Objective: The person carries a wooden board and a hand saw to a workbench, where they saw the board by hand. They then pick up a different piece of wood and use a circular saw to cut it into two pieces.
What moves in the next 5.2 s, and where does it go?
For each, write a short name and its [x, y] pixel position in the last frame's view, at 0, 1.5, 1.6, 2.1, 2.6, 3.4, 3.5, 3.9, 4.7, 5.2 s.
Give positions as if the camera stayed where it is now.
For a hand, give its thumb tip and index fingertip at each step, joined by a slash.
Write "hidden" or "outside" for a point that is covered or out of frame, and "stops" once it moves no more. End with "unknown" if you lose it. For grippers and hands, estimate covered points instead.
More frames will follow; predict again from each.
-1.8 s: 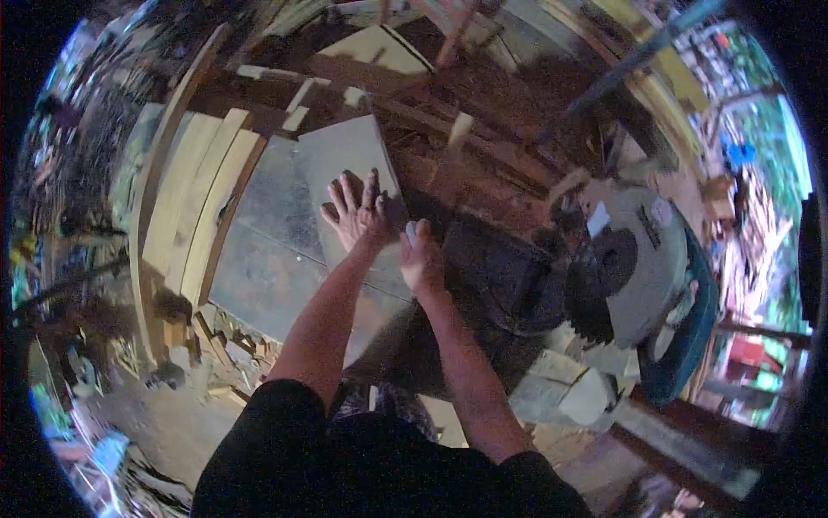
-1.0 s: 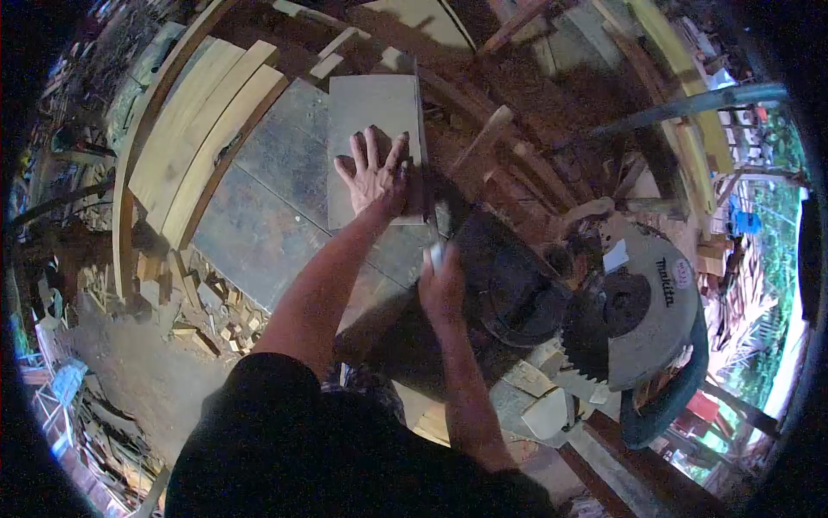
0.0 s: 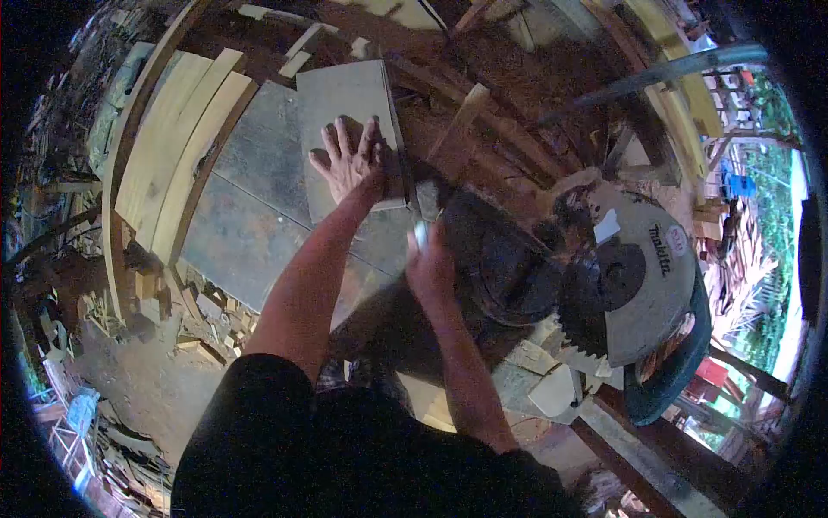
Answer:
grey rectangular wooden board: [349, 127] [365, 138] [366, 138] [371, 141] [372, 138] [374, 134] [365, 135] [358, 147] [343, 172] [343, 167]
hand saw: [406, 168] [414, 168] [416, 194] [416, 209] [416, 186] [417, 192] [413, 164] [465, 219] [450, 274] [435, 282]
left hand: [376, 147]/[371, 120] [398, 180]/[391, 143] [398, 182]/[393, 145] [396, 172]/[399, 142] unknown
right hand: [408, 232]/[424, 224] [405, 226]/[423, 219] [407, 252]/[425, 246] [408, 270]/[425, 261] [407, 251]/[426, 242] [410, 255]/[427, 245] [412, 226]/[429, 217] [439, 309]/[450, 310] [447, 363]/[460, 356] [433, 366]/[447, 359]

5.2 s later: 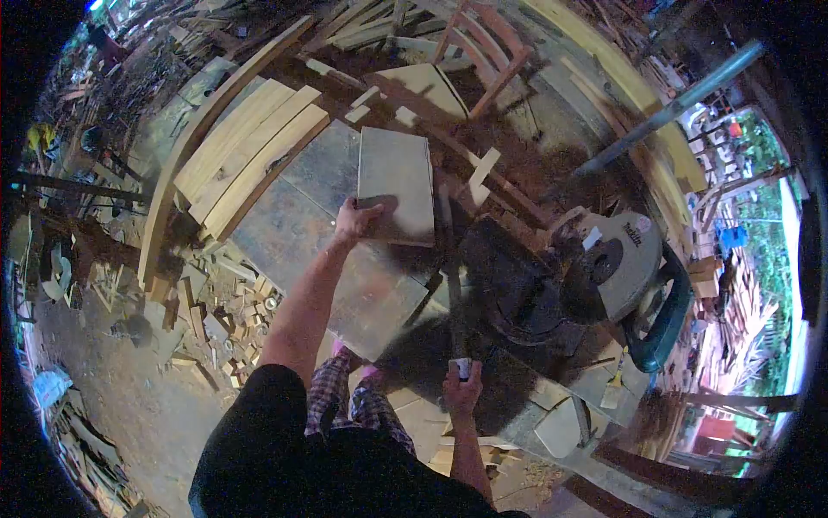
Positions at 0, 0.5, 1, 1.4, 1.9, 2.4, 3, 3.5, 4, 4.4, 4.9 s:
grey rectangular wooden board: [395, 185] [362, 262] [322, 290] [321, 291] [318, 290] [318, 291] [320, 287] [320, 295] [306, 312] [297, 331] [198, 414]
hand saw: [455, 291] [482, 293] [423, 285] [426, 289] [449, 299] [449, 286] [413, 282] [418, 285] [430, 283] [393, 326] [281, 438]
left hand: [384, 206]/[368, 199] [302, 277]/[311, 251] [321, 346]/[314, 318] [374, 314]/[362, 281] [350, 289]/[324, 263] [307, 308]/[283, 285] [285, 315]/[287, 309] [282, 324]/[274, 304] [277, 339]/[277, 329] [278, 358]/[296, 348] [205, 441]/[218, 433]
right hand: [450, 369]/[463, 366] [470, 386]/[483, 381] [430, 369]/[442, 369] [432, 372]/[445, 367] [446, 379]/[454, 378] [453, 373]/[465, 366] [433, 371]/[443, 369] [433, 377]/[444, 374] [443, 374]/[454, 371] [423, 409]/[438, 402] [322, 498]/[329, 492]

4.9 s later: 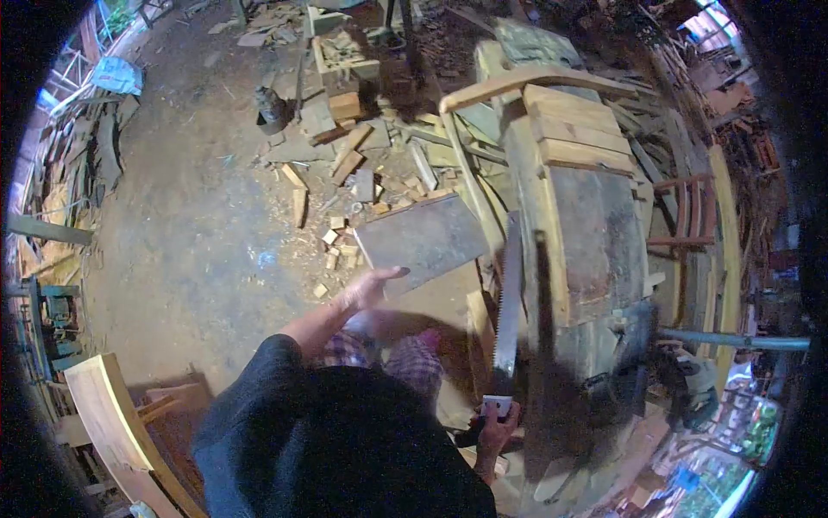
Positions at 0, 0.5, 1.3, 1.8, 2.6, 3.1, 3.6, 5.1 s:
grey rectangular wooden board: [422, 243] [274, 253] [172, 269] [155, 243] [168, 241] [157, 230] [169, 245] [179, 197]
hand saw: [507, 330] [320, 318] [178, 291] [151, 256] [159, 250] [149, 241] [166, 252] [201, 309]
left hand: [400, 271]/[408, 275] [257, 277]/[265, 277] [170, 284]/[176, 283] [152, 253]/[161, 251] [163, 246]/[170, 245] [156, 237]/[162, 237] [166, 247]/[167, 248] [181, 190]/[179, 193]
right hand: [493, 404]/[501, 402] [365, 393]/[362, 375] [211, 335]/[201, 319] [174, 294]/[168, 277] [174, 291]/[174, 273] [162, 280]/[162, 265] [172, 286]/[176, 274] [193, 330]/[205, 337]

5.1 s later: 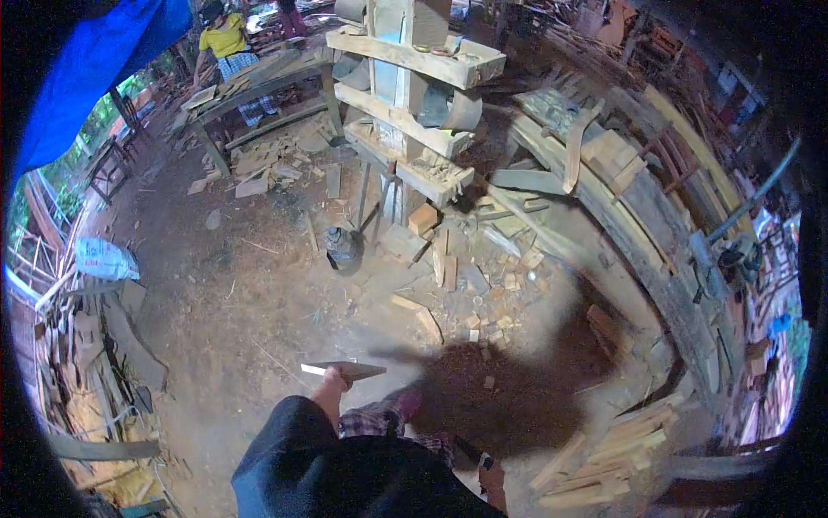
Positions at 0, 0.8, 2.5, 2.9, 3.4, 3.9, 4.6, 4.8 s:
grey rectangular wooden board: [344, 370] [294, 300] [271, 425] [273, 404] [258, 357] [217, 210] [248, 68] [261, 60]
hand saw: [468, 449] [346, 486] [275, 443] [269, 435] [260, 394] [255, 263] [294, 109] [307, 74]
left hand: [342, 363]/[342, 367] [331, 310]/[341, 317] [268, 438]/[268, 434] [269, 433]/[269, 431] [257, 359]/[255, 363] [204, 211]/[207, 212] [244, 71]/[246, 72] [255, 62]/[258, 62]
right hand: [478, 469]/[491, 465] [335, 506]/[342, 511] [280, 444]/[268, 433] [271, 431]/[262, 426] [254, 384]/[256, 390] [230, 285]/[242, 282] [273, 103]/[280, 97] [290, 83]/[293, 75]

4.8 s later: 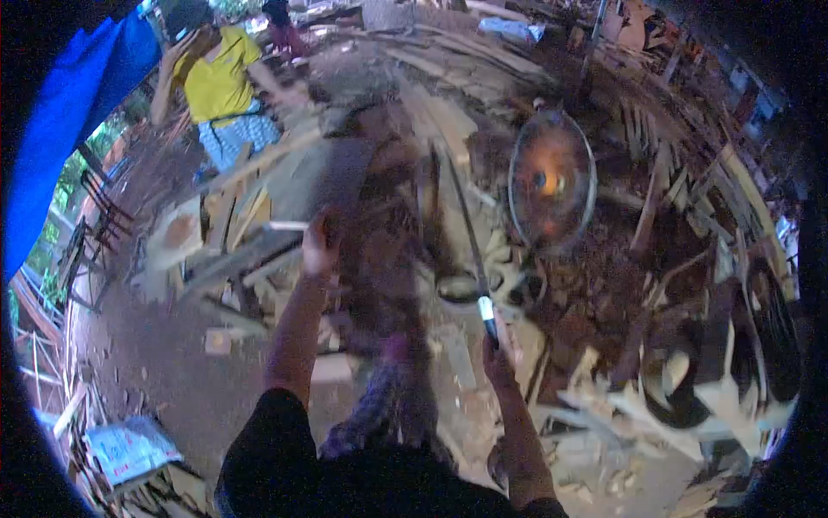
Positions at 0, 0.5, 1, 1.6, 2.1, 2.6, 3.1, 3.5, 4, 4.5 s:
grey rectangular wooden board: [321, 185] [295, 142] [296, 148] [296, 148] [296, 148] [296, 148] hidden hidden hidden hidden
hand saw: [471, 246] [391, 145] [381, 146] [387, 153] [387, 153] [387, 153] hidden hidden hidden hidden
pale sheet with brown putty patch: [177, 233] [177, 233] [177, 233] [177, 236] [182, 236] [183, 294] outside outside outside outside
left hand: [321, 213]/[327, 212] [296, 151]/[297, 156] [269, 159]/[266, 155] [195, 248]/[199, 254] [184, 241]/[188, 242] [161, 333]/[164, 323] outside outside outside outside
right hand: [489, 337]/[498, 317] [407, 171]/[401, 153] [388, 168]/[387, 145] [432, 433]/[435, 430] [337, 487]/[343, 486] [277, 502]/[277, 498] outside outside outside outside

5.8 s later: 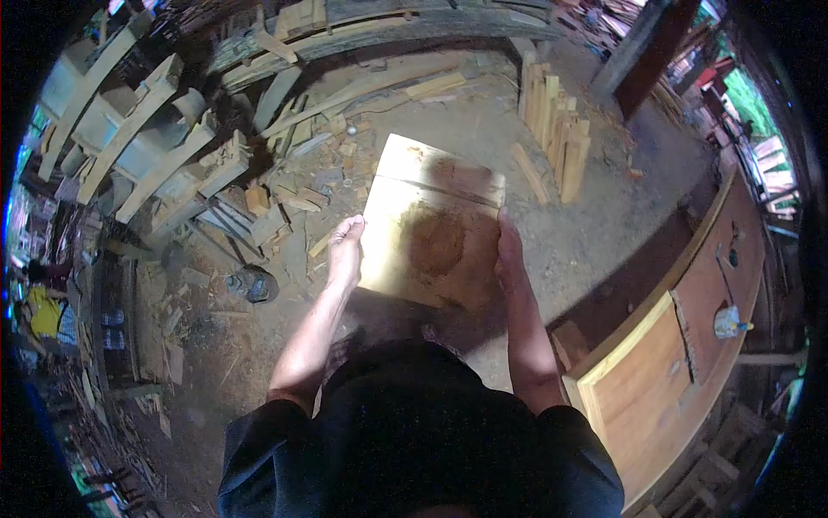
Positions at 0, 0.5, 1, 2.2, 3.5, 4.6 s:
pale sheet with brown putty patch: [431, 227] [376, 200] [427, 172] [477, 60] [461, 55] [449, 78]
left hand: [360, 218]/[367, 221] [321, 214]/[327, 205] [413, 127]/[415, 121] [463, 65]/[463, 61] [454, 62]/[440, 60] [429, 84]/[427, 83]
right hand: [503, 209]/[482, 209] [441, 167]/[426, 171] [465, 161]/[443, 166] [520, 59]/[509, 58] [477, 53]/[474, 56] [472, 76]/[469, 81]

